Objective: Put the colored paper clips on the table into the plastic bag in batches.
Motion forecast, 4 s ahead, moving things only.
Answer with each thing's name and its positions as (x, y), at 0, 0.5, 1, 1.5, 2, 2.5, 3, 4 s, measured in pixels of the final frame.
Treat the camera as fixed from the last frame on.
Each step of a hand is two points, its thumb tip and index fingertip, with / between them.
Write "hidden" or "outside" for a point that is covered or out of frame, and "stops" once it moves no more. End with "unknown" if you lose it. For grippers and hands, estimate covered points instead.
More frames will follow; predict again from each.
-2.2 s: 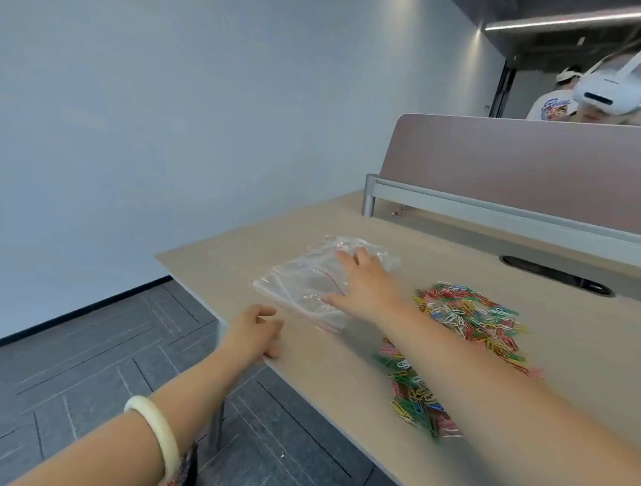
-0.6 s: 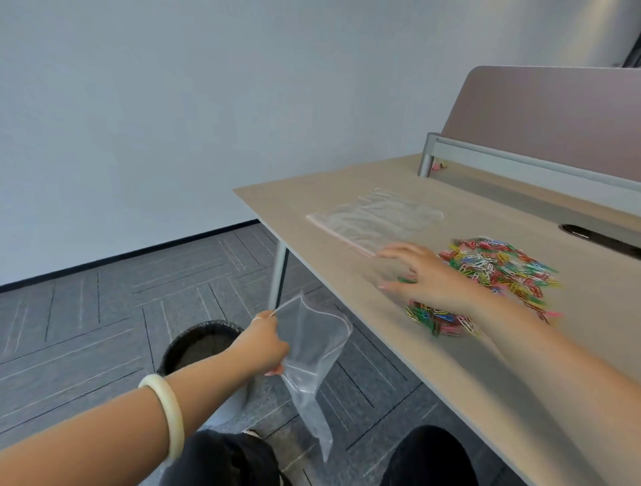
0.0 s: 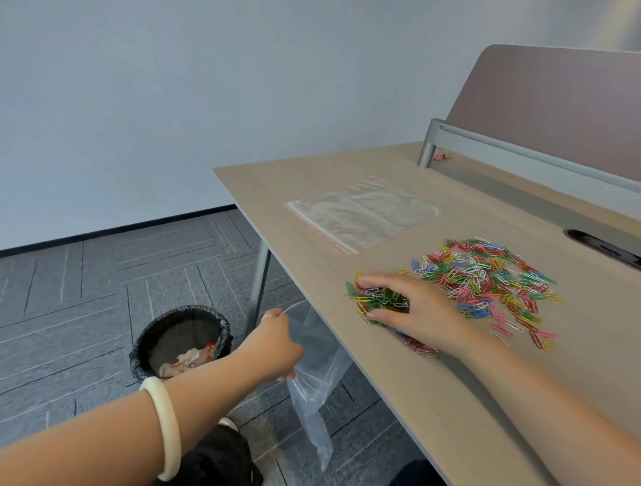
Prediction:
transparent plastic bag: (317, 371) (301, 388) (293, 381) (303, 376) (299, 380) (302, 386) (317, 382) (321, 385)
colored paper clips: (383, 301) (367, 305) (340, 305) (345, 303) (349, 307) (341, 315) (353, 310) (398, 320)
left hand: (287, 355)/(288, 335) (291, 351)/(293, 344) (294, 333)/(296, 333) (298, 330)/(297, 323) (305, 326)/(307, 311) (311, 331)/(304, 304) (314, 334)/(298, 297) (315, 343)/(311, 304)
right hand: (367, 312)/(357, 275) (355, 335)/(344, 276) (332, 318)/(313, 295) (338, 323)/(323, 267) (353, 321)/(336, 281) (332, 318)/(318, 300) (357, 337)/(341, 282) (413, 354)/(381, 285)

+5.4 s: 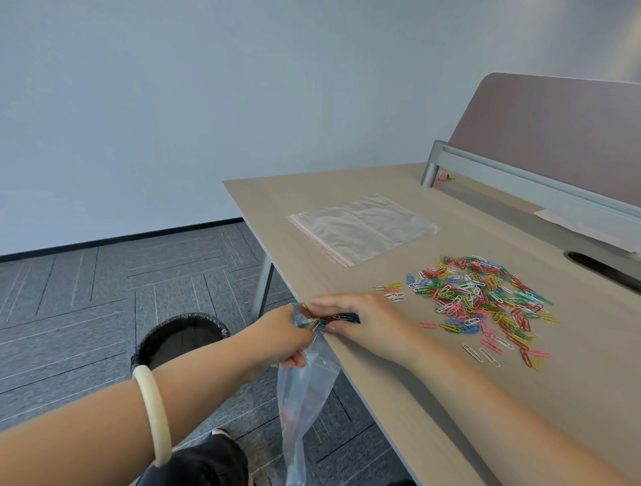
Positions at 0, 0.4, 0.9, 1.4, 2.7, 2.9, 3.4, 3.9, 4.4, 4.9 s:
transparent plastic bag: (304, 389) (302, 387) (304, 389) (306, 389) (304, 396) (303, 399) (308, 401) (308, 405) (310, 404) (310, 398)
colored paper clips: (329, 321) (347, 326) (324, 322) (327, 325) (479, 301) (411, 320) (400, 328) (386, 324) (368, 330) (352, 328)
left hand: (308, 332)/(318, 315) (306, 336)/(302, 300) (309, 333)/(315, 304) (307, 337)/(302, 300) (306, 342)/(310, 305) (309, 344)/(305, 303) (310, 346)/(306, 304) (312, 357)/(300, 313) (314, 353)/(317, 320) (314, 344)/(315, 312)
right hand: (328, 326)/(308, 297) (353, 345)/(342, 297) (321, 324)/(306, 308) (332, 320)/(329, 314) (330, 332)/(311, 316) (371, 302)/(373, 265) (384, 295)/(363, 292) (365, 336)/(364, 289) (357, 339)/(356, 277) (341, 336)/(327, 299)

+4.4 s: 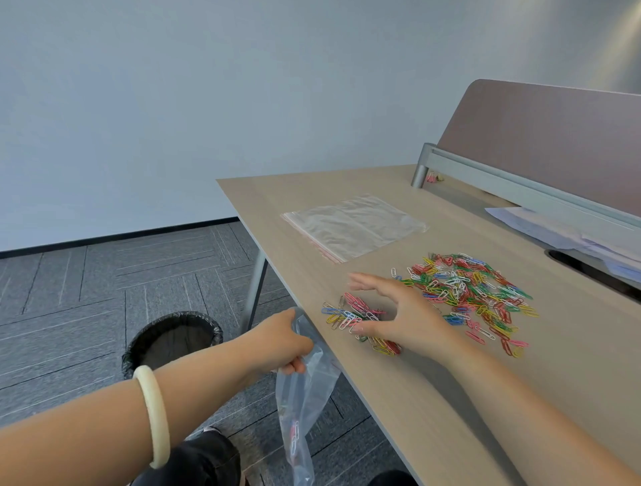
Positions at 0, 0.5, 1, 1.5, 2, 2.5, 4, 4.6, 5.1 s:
colored paper clips: (359, 320) (344, 319) (351, 328) (328, 322) (334, 322) (467, 294) (467, 294) (464, 279) (385, 296)
left hand: (307, 344)/(310, 314) (307, 336)/(308, 305) (307, 341)/(313, 307) (311, 338)/(320, 315) (307, 341)/(315, 308) (306, 339)/(316, 308) (304, 343)/(313, 305) (304, 352)/(297, 303) (304, 348)/(300, 300)
right hand: (349, 329)/(347, 271) (333, 328)/(320, 292) (365, 362)/(349, 296) (324, 330)/(316, 296) (354, 329)/(346, 309) (345, 317)/(338, 287) (318, 318)/(316, 294) (387, 274)/(406, 253) (367, 300)/(356, 289)

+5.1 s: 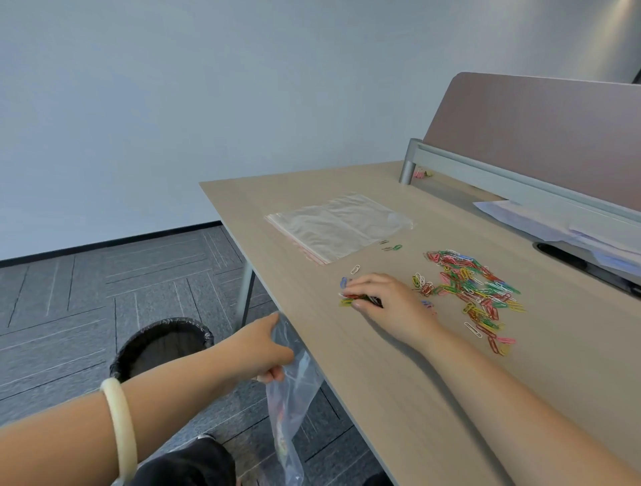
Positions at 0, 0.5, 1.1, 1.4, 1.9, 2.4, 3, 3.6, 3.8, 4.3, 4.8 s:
transparent plastic bag: (291, 396) (282, 397) (286, 400) (284, 400) (283, 400) (283, 400) (287, 404) (282, 403) (280, 402) (277, 398) (277, 396)
colored paper clips: (366, 299) (335, 313) (328, 326) (316, 326) (314, 327) (313, 330) (330, 330) (324, 328) (318, 324) (298, 322) (466, 294)
left hand: (286, 355)/(283, 305) (279, 353)/(277, 307) (284, 352)/(291, 309) (289, 350)/(302, 317) (285, 349)/(289, 308) (288, 350)/(290, 307) (290, 355)/(293, 311) (287, 353)/(280, 310) (284, 353)/(280, 311) (283, 343)/(287, 315) (280, 347)/(276, 307)
right hand: (352, 302)/(340, 291) (327, 321)/(316, 288) (335, 350)/(324, 294) (319, 335)/(304, 298) (315, 344)/(307, 290) (300, 338)/(284, 295) (331, 338)/(336, 293) (337, 355)/(338, 301) (312, 339)/(312, 300) (286, 328)/(276, 308) (298, 332)/(287, 298)

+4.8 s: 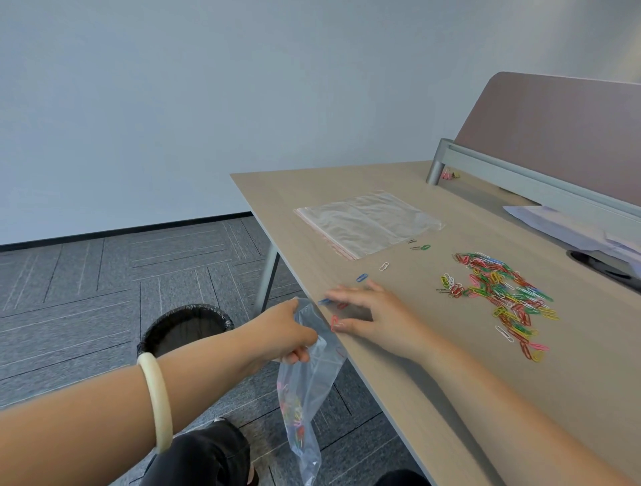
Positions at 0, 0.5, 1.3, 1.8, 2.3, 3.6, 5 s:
colored paper clips: (503, 296) (503, 296) (503, 296) (503, 296) (500, 283) (459, 296) (432, 299)
left hand: (311, 337)/(307, 298) (311, 341)/(311, 304) (313, 337)/(312, 298) (317, 342)/(317, 304) (321, 342)/(320, 304) (308, 339)/(315, 303) (308, 340)/(317, 308)
right hand: (330, 323)/(320, 290) (387, 327)/(374, 293) (366, 271)/(366, 257) (360, 291)/(343, 279) (476, 287)/(529, 279) (426, 258)/(420, 250) (401, 253)/(391, 251)

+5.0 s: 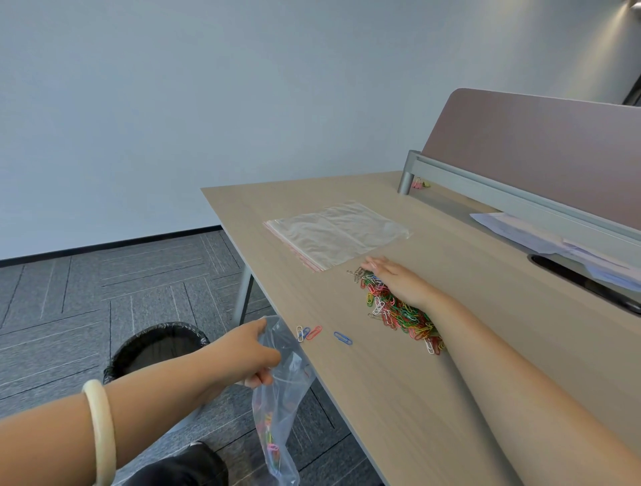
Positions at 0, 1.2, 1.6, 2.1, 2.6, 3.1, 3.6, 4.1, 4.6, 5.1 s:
transparent plastic bag: (280, 397) (279, 411) (285, 410) (281, 409) (284, 413) (281, 413) (286, 415) (283, 416) stops
colored paper clips: (399, 309) (346, 337) (323, 337) (333, 335) (322, 338) (336, 340) (300, 339) (370, 331) (319, 336) (316, 338)
left hand: (275, 357)/(286, 323) (283, 362)/(290, 326) (292, 364)/(286, 322) (289, 363)/(287, 325) (293, 363)/(303, 333) (292, 359)/(302, 326) (293, 358)/(307, 337) stops
right hand: (370, 264)/(362, 262) (326, 329)/(315, 307) (319, 342)/(301, 309) (335, 359)/(327, 307) (310, 355)/(303, 316) (339, 354)/(328, 312) (307, 339)/(293, 322) (369, 362)/(360, 296) (332, 340)/(315, 308) (307, 357)/(301, 303)

